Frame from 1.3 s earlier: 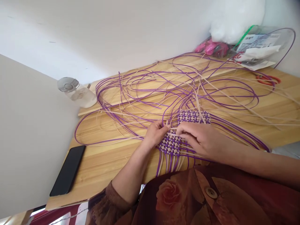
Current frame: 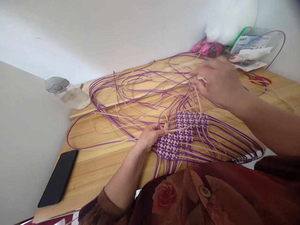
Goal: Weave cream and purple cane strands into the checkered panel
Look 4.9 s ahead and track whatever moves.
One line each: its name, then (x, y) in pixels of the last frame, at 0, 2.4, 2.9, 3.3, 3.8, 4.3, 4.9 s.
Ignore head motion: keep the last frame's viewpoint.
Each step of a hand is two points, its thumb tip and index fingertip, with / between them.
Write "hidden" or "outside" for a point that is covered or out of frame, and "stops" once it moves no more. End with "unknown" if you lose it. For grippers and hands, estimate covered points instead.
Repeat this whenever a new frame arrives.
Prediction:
purple and cream checkered woven panel: (179, 134) (181, 136) (179, 141) (177, 140) (179, 135) (179, 133) (179, 133)
cream cane strand: (198, 99) (162, 116) (147, 124) (151, 126) (151, 126) (150, 126) (155, 126)
left hand: (169, 131)/(163, 133) (173, 132)/(166, 135) (173, 135)/(171, 128) (169, 130)/(168, 130) (170, 128)/(166, 131) (170, 127)/(164, 132) (169, 130)/(164, 137)
right hand: (187, 90)/(182, 94) (152, 107)/(155, 105) (161, 130)/(165, 133) (159, 123)/(160, 127) (165, 137)/(164, 136) (172, 149)/(177, 153) (172, 145)/(176, 149)

